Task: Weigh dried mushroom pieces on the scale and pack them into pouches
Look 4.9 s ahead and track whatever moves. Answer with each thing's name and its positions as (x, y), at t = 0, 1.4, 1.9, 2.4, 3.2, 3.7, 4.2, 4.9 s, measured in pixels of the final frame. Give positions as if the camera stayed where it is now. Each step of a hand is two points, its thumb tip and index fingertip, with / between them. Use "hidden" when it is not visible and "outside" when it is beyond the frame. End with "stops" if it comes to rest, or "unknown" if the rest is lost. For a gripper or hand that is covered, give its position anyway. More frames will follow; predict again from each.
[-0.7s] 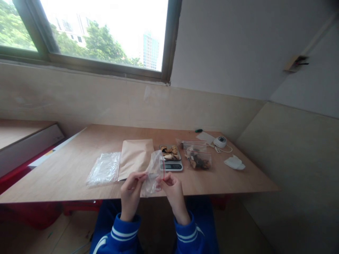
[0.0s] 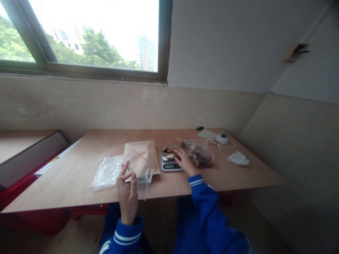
clear zip bag with red seal: (139, 171) (162, 162) (161, 157) (159, 160) (155, 165) (158, 164) (155, 168) (157, 171)
handful of dried mushroom pieces: (171, 155) (168, 147) hidden hidden (157, 165) (161, 163) hidden hidden
handful of dried mushroom pieces: (167, 150) (167, 150) (167, 150) (167, 150) (170, 149) (167, 145) (155, 161) (155, 167)
left hand: (134, 176)/(133, 178) (158, 155)/(157, 156) (156, 156)/(156, 156) unknown
right hand: (176, 157)/(173, 150) (175, 148)/(169, 139) (162, 160)/(155, 160) (172, 146)/(170, 140) (172, 149)/(170, 147) (167, 146)/(164, 143) (154, 166)/(145, 157) (174, 152)/(173, 153)

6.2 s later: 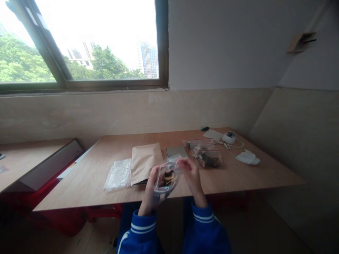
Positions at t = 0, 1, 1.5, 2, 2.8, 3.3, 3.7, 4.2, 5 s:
clear zip bag with red seal: (167, 179) (176, 185) (173, 188) (174, 190) (167, 187) (168, 187) (165, 189) (168, 188) (169, 189)
left hand: (156, 167)/(164, 166) (160, 171)/(163, 171) (152, 173)/(157, 172) (154, 180)/(156, 182) (147, 180)/(148, 180) (148, 178)/(149, 177) (149, 182)/(148, 181) (153, 180)/(154, 182) (153, 182)/(153, 183)
right hand: (179, 160)/(178, 164) (189, 172)/(186, 173) (191, 172)/(188, 173) (193, 175)/(191, 174) (185, 174)/(184, 175) (187, 173)/(185, 173) (180, 176)/(179, 176) (184, 175)/(182, 176) (186, 176)/(186, 178)

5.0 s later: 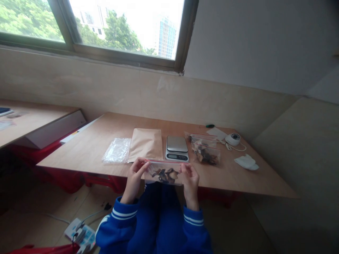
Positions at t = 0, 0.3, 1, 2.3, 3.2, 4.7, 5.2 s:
left hand: (149, 163)/(148, 165) (150, 164)/(149, 165) (152, 164)/(154, 164) (157, 166)/(156, 164) (157, 166)/(155, 169) (157, 167)/(157, 167) (161, 169)/(160, 168)
right hand: (182, 165)/(181, 167) (183, 165)/(181, 168) (178, 166)/(176, 170) (178, 167)/(175, 166) (177, 167)/(177, 169) (170, 170)/(167, 169) (169, 169)/(168, 172)

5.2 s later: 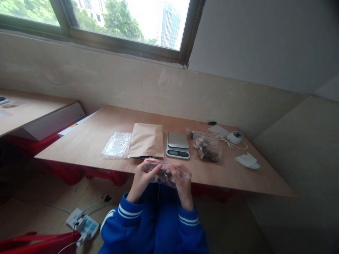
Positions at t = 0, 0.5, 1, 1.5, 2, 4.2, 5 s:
clear zip bag with red seal: (166, 174) (163, 173) (163, 174) (160, 175) (158, 173) (209, 149) (209, 149)
left hand: (162, 166)/(161, 164) (161, 167)/(160, 163) (162, 165)/(162, 164) (146, 158)/(154, 165) (137, 155)/(151, 157) (149, 152)/(150, 148) (150, 142)/(152, 141)
right hand: (170, 166)/(169, 169) (165, 166)/(164, 164) (164, 164)/(162, 166) (177, 163)/(167, 165) (167, 178)/(167, 167) (148, 154)/(146, 152) (161, 154)/(159, 151)

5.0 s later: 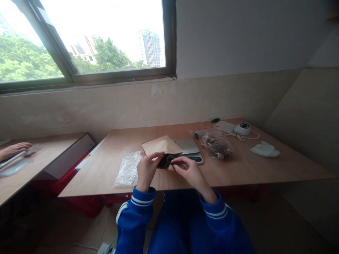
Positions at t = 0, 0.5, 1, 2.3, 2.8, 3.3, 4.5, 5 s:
handful of dried mushroom pieces: (171, 163) (187, 144) (185, 146) (189, 144) stops
left hand: (161, 155)/(163, 154) (156, 168)/(158, 165) (155, 170)/(157, 168) (154, 172)/(156, 169) (155, 175)/(155, 172) stops
right hand: (175, 165)/(172, 162) (188, 143)/(186, 142) (188, 153)/(184, 149) unknown

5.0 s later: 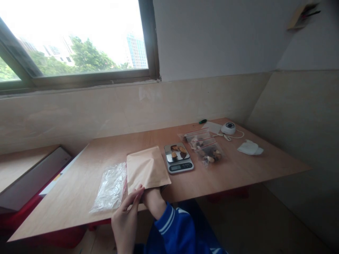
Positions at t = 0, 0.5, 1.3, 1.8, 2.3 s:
tan dried mushroom piece: hidden hidden (173, 166) (174, 159) (174, 154)
left hand: (141, 195)/(141, 189) (141, 195)/(141, 190) (138, 194)/(138, 189) (134, 197)/(134, 193) (134, 196)/(135, 193)

